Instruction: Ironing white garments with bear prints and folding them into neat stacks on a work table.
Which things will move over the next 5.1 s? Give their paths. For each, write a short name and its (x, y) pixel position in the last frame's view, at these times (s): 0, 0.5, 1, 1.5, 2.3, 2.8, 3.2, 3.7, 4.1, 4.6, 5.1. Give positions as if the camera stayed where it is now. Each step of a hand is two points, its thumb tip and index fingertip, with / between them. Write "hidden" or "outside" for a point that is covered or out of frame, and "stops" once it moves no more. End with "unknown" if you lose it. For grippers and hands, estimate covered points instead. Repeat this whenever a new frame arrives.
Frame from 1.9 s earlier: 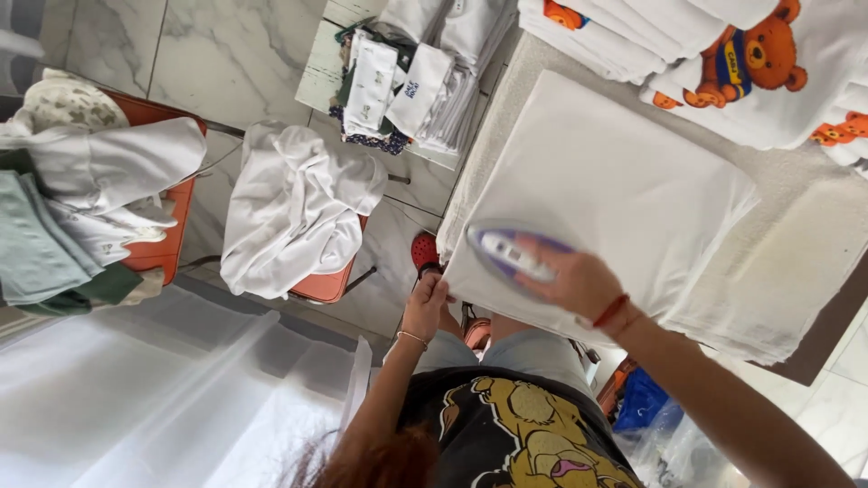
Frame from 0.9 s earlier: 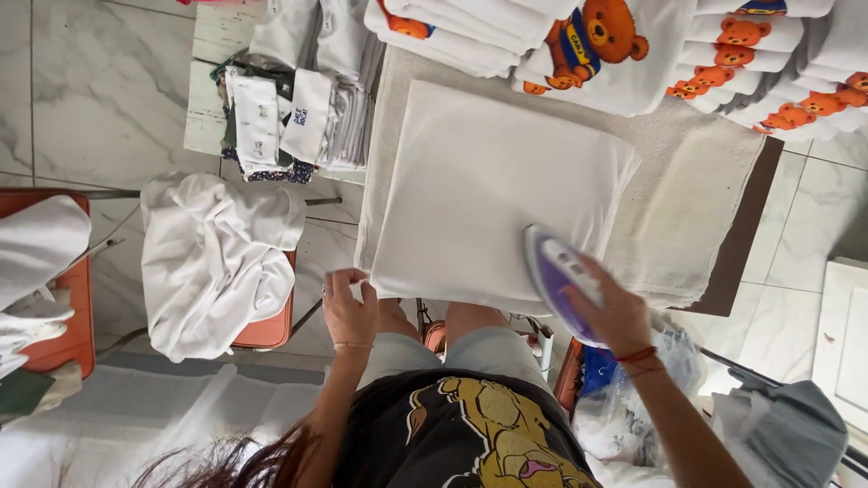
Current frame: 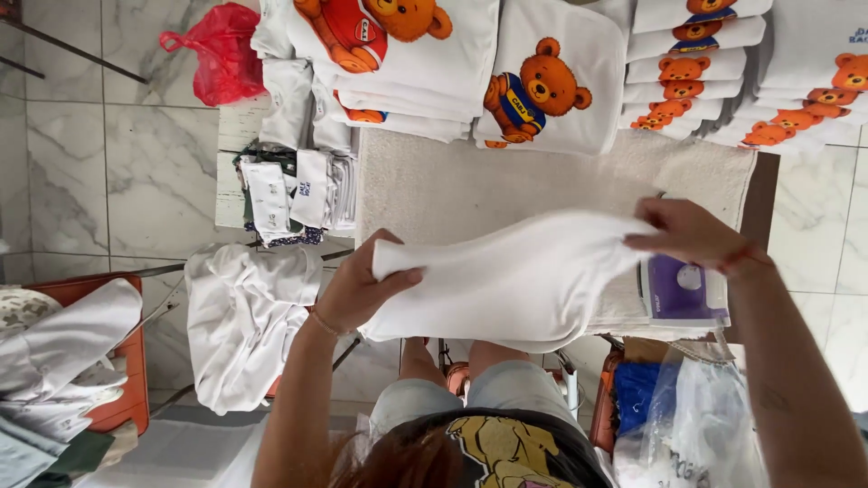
purple and white iron: (682, 282) (682, 282) (682, 282) (545, 330) (458, 257) (414, 286) (411, 316) (411, 212) (584, 248) (555, 199) (602, 352)
white cloth with blue-shirted bear print: (502, 285) (542, 308) (494, 252) (489, 252) (488, 249) (490, 244) (491, 241) (495, 251) (488, 255) stops
left hand: (418, 273)/(401, 263) (340, 415)/(312, 412) (358, 354)/(379, 345) (404, 337)/(384, 332) (392, 349)/(392, 347) (390, 352)/(393, 352) (389, 350)/(392, 349) (391, 342)/(389, 338) (390, 343)/(392, 344) stops
right hand: (625, 243)/(645, 234) (740, 432)/(730, 409) (683, 296)/(699, 283) (541, 335)/(541, 310) (460, 255)/(464, 227) (425, 302)/(411, 278) (415, 331)/(398, 303) (400, 220)/(398, 188) (575, 243)/(597, 226) (548, 196)/(559, 169) (602, 339)/(628, 319)

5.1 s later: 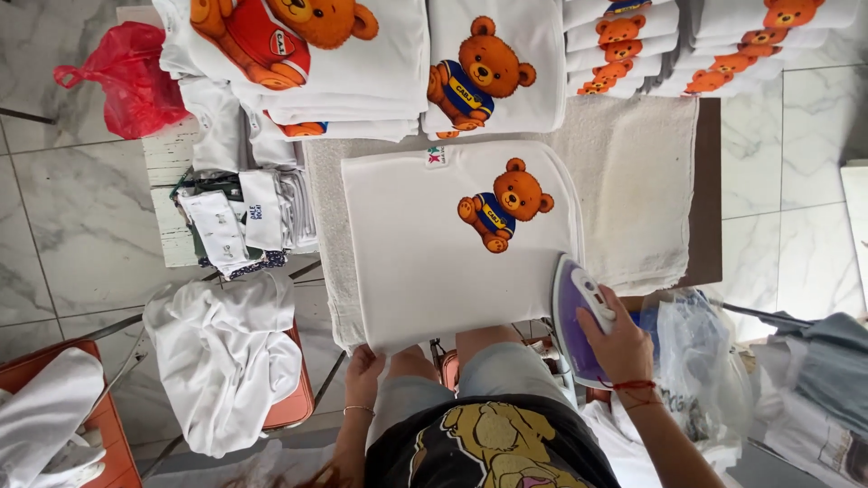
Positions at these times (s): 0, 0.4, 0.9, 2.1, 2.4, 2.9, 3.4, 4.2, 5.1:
purple and white iron: (586, 323) (508, 327) (633, 307) (658, 233) (658, 233) (658, 233) (658, 233) (580, 295) (429, 243)
white cloth with blue-shirted bear print: (458, 244) (452, 244) (456, 244) (504, 204) (485, 237) (480, 251) (472, 245) stops
left hand: (382, 357)/(379, 356) (388, 361)/(385, 350) (390, 363)/(388, 353) (329, 233)/(315, 211) (377, 301)/(375, 295) (372, 271)/(363, 267) (443, 244)/(433, 204) (466, 249)/(458, 212) (370, 278)/(344, 260)
right hand: (584, 310)/(605, 285) (510, 334)/(522, 301) (645, 295)/(662, 277) (669, 224)/(690, 186) (599, 297)/(597, 298) (584, 261)/(590, 260) (508, 241)/(537, 203) (584, 282)/(603, 257) (438, 251)/(426, 222)

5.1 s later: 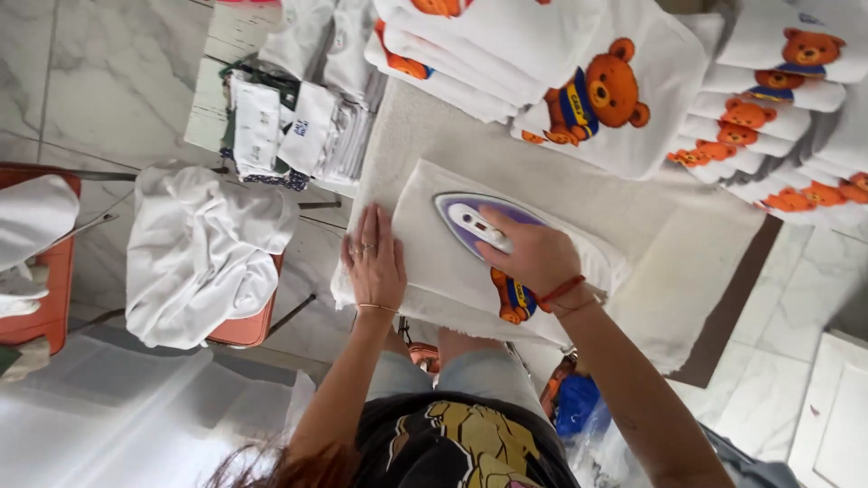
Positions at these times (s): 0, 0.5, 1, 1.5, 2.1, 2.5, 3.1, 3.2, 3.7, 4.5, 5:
purple and white iron: (491, 230) (491, 246) (506, 251) (671, 301) (671, 320) stops
white cloth with blue-shirted bear print: (505, 253) (505, 253) (505, 253) (505, 253) (497, 252) (447, 176) (468, 240) (474, 235) (458, 233) (761, 98) (652, 84)
left hand: (397, 238)/(382, 209) (390, 243)/(368, 217) (386, 249)/(360, 222) (360, 199)/(335, 169) (486, 286)/(475, 295) (417, 268)/(408, 273) (429, 276)/(418, 273) (419, 255)/(410, 253) (448, 239)/(411, 202) (619, 319)/(635, 312) (426, 342)/(422, 321)
right hand: (481, 242)/(483, 209) (477, 246)/(483, 211) (499, 243)/(509, 207) (685, 292)/(738, 267) (506, 250)/(519, 230) (529, 229)/(542, 188) (512, 244)/(521, 237) (516, 231)/(527, 222) (459, 220)/(462, 180) (818, 146)/(823, 92) (696, 83)/(739, 50)

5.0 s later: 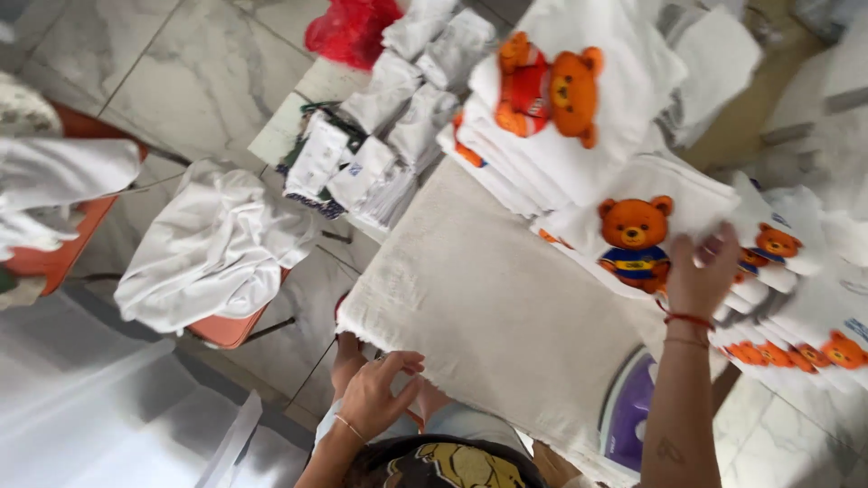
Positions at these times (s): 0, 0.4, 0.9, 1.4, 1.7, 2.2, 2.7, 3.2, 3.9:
white cloth with blue-shirted bear print: (651, 228) (497, 265) stops
wrinkled white cloth with bear print: (214, 247) (214, 247) (211, 240) (89, 250) (62, 229) (64, 202) (49, 232) outside outside
left hand: (418, 379)/(419, 360) (260, 322)/(264, 319) (290, 258)/(290, 261) (62, 281)/(70, 263) outside outside outside outside outside
right hand: (683, 237)/(717, 224) (487, 278)/(487, 260) (294, 268)/(271, 238) (70, 226)/(60, 227) outside outside (69, 3)/(155, 43) outside (26, 335)/outside

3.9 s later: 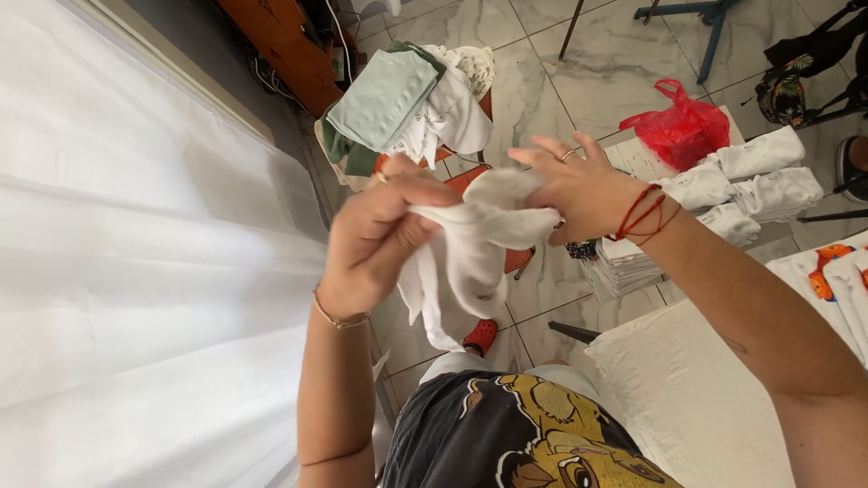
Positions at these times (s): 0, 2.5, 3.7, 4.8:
wrinkled white cloth with bear print: (468, 244) (678, 285) (517, 226) (498, 224)
left hand: (439, 219)/(463, 205) (532, 295)/(565, 278) (387, 167)/(425, 187) (399, 175)/(409, 188)
right hand: (551, 244)/(536, 216) outside (644, 241)/(672, 207) (643, 246)/(642, 240)

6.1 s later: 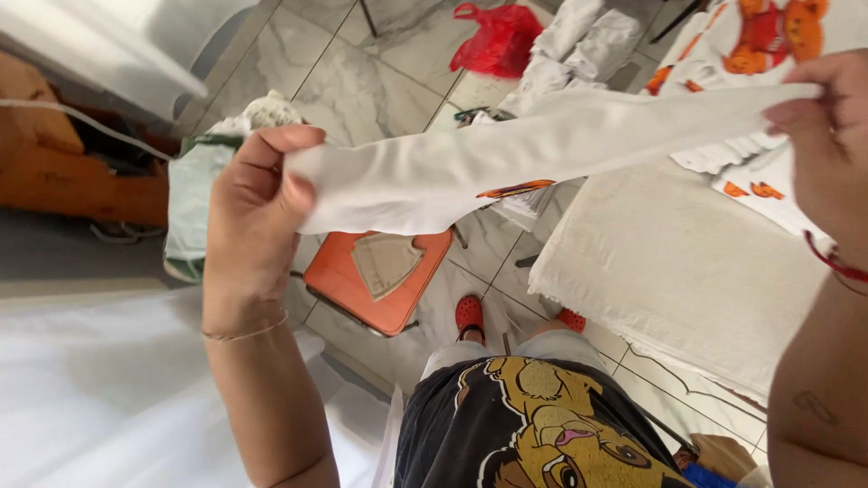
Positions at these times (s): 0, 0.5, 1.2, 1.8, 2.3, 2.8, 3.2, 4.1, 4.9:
wrinkled white cloth with bear print: (522, 156) outside (729, 303) (686, 280) (722, 271) (728, 270) (688, 286) (690, 272) (682, 270)
left hand: (301, 181)/(316, 141) (681, 163)/(686, 163) (588, 347)/(584, 341) (658, 198)/(625, 182) (716, 228)/(714, 218) (676, 283)/(677, 263) (623, 218)/(615, 207) (633, 194)/(643, 202) (639, 186)/(636, 181)
right hand: (789, 95)/(790, 76) outside outside/(791, 470) (747, 281)/(775, 281) (760, 273)/(769, 265) (787, 339)/(791, 331) (768, 298)/(763, 297) (759, 286)/(758, 269) (763, 271)/(774, 275)

